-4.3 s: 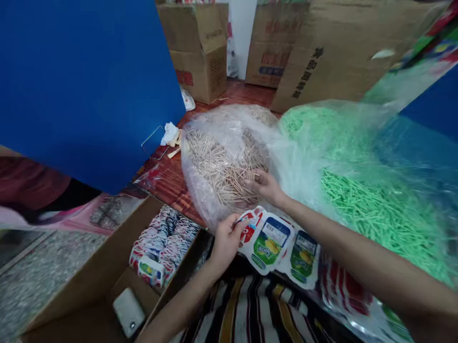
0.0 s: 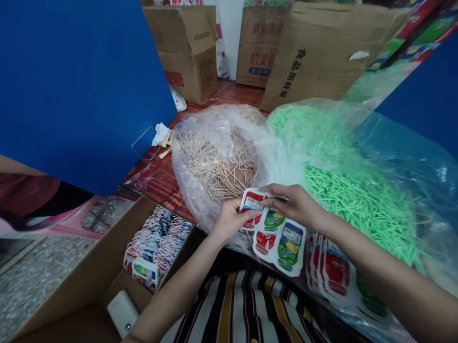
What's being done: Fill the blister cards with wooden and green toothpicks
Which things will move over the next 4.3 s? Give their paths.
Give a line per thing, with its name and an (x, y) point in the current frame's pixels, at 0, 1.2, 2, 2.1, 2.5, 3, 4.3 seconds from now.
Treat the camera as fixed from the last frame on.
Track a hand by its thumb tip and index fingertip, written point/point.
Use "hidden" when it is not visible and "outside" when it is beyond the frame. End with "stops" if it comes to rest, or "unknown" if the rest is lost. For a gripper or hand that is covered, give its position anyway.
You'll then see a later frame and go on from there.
red and green soda-print pouch: (263, 214) (276, 220) (294, 223) (293, 222) (293, 227) (285, 224) (278, 222)
left hand: (262, 212)/(258, 207) (275, 225)/(271, 216) (292, 223)/(285, 218) (295, 221)/(289, 215) (301, 226)/(293, 222) (291, 221)/(285, 218) (286, 220)/(281, 213)
right hand: (265, 201)/(257, 195) (278, 202)/(280, 208) (306, 208)/(302, 212) (306, 208)/(303, 212) (305, 213)/(303, 218) (387, 213)/(362, 205) (351, 210)/(354, 207)

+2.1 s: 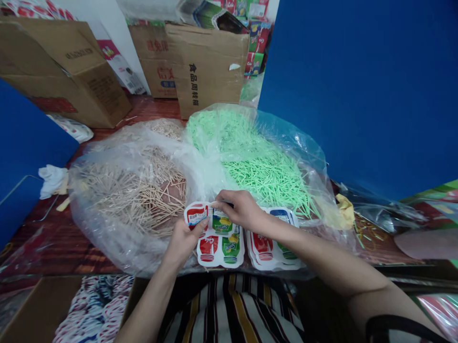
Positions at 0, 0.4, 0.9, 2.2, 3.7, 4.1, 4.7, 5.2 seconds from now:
red and green soda-print pouch: (210, 222) (213, 226) (210, 225) (205, 226) (205, 228) (208, 228) (217, 229) (225, 232)
bunch of green toothpicks: hidden hidden hidden hidden (266, 172) (266, 177) (270, 168) (242, 190)
left hand: (212, 220)/(211, 215) (220, 221)/(217, 219) (212, 220)/(211, 219) (209, 221)/(207, 216) (209, 223)/(208, 220) (211, 224)/(209, 221) (220, 224)/(219, 222) (229, 222)/(229, 218)
right hand: (213, 205)/(217, 209) (214, 211)/(219, 214) (283, 178)/(270, 178) (266, 185)/(268, 181) (258, 176)/(265, 180) (256, 181)/(260, 183) (266, 165)/(265, 170) (238, 192)/(233, 193)

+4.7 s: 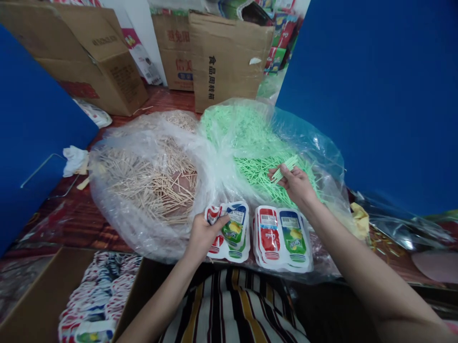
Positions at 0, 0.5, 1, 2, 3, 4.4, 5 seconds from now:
red and green soda-print pouch: (226, 223) (230, 229) (218, 229) (203, 238) (204, 245) (242, 258) (307, 251)
bunch of green toothpicks: (285, 168) (257, 186) (245, 189) hidden hidden hidden hidden
left hand: (229, 217)/(228, 216) (240, 217)/(239, 213) (232, 213)/(233, 209) (226, 214)/(225, 214) (218, 215)/(216, 210) (229, 229)/(224, 220) (270, 239)/(263, 229)
right hand: (281, 164)/(279, 170) (253, 187)/(247, 188) (238, 194)/(233, 194) (233, 218)/(230, 206) (231, 223)/(230, 211) (243, 229)/(242, 216) (295, 234)/(307, 212)

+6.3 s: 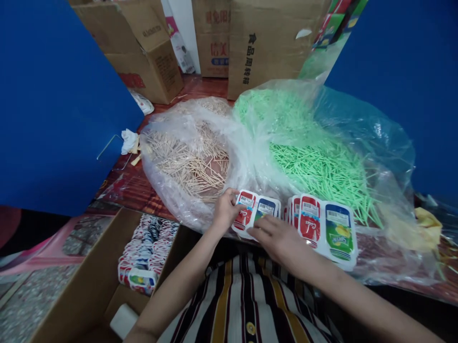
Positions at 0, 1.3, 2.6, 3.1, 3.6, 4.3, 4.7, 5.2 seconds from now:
red and green soda-print pouch: (255, 215) (258, 213) (252, 216) (236, 219) (214, 220) (198, 214) (198, 213) (205, 204)
left hand: (245, 205)/(240, 195) (249, 203)/(242, 195) (240, 202)/(239, 205) (232, 200)/(234, 209) (210, 209)/(215, 212) (198, 205)/(202, 208) (197, 204)/(200, 207) (203, 195)/(206, 201)
right hand: (260, 236)/(250, 231) (231, 228)/(229, 227) (254, 195)/(254, 197) (234, 190)/(243, 197) (216, 186)/(206, 167) (203, 175)/(206, 175) (204, 176)/(205, 175) (201, 171)/(204, 171)

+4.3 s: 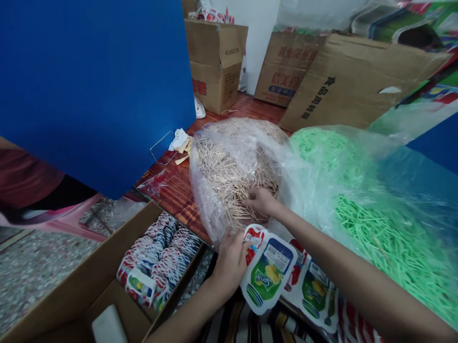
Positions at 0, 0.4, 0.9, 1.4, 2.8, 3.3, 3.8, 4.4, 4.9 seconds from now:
red and green soda-print pouch: (265, 267) (266, 266) (277, 259) (274, 248) (290, 249) (290, 247) (292, 250) (294, 251) (302, 253)
bunch of wooden toothpicks: hidden (254, 197) (258, 198) (279, 187) (284, 204) hidden hidden hidden hidden
left hand: (247, 242)/(251, 247) (247, 240)/(249, 246) (261, 236)/(260, 242) (259, 228)/(258, 232) (275, 229)/(272, 226) (275, 230)/(271, 226) (279, 234)/(275, 230) (286, 238)/(280, 235) (293, 239)/(285, 236)
right hand: (247, 202)/(249, 202) (250, 203)/(249, 202) (251, 200)/(251, 199) (277, 184)/(266, 190) (298, 213)/(277, 194) (295, 248)/(277, 211) (302, 254)/(279, 220) (300, 241)/(291, 233) (308, 242)/(300, 234)

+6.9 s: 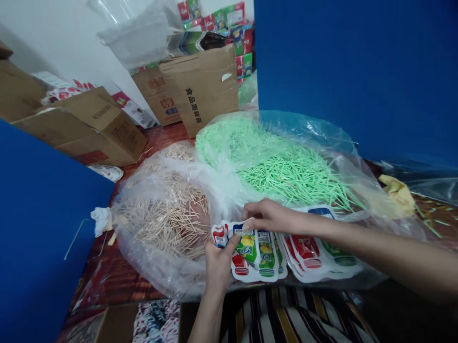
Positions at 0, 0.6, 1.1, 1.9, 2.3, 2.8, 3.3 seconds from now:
red and green soda-print pouch: (235, 242) (234, 238) (186, 239) (226, 237) (231, 239) stops
left hand: (239, 234)/(236, 229) (236, 234)/(232, 228) (189, 231)/(181, 228) (229, 234)/(223, 227) (235, 237)/(229, 231) (232, 238)/(229, 233) (233, 240)/(229, 236)
right hand: (244, 221)/(247, 221) (287, 178)/(289, 181) (248, 200)/(250, 203) (281, 186)/(281, 180) (279, 183)/(278, 184) (273, 184)/(261, 186) (263, 177)/(265, 179)

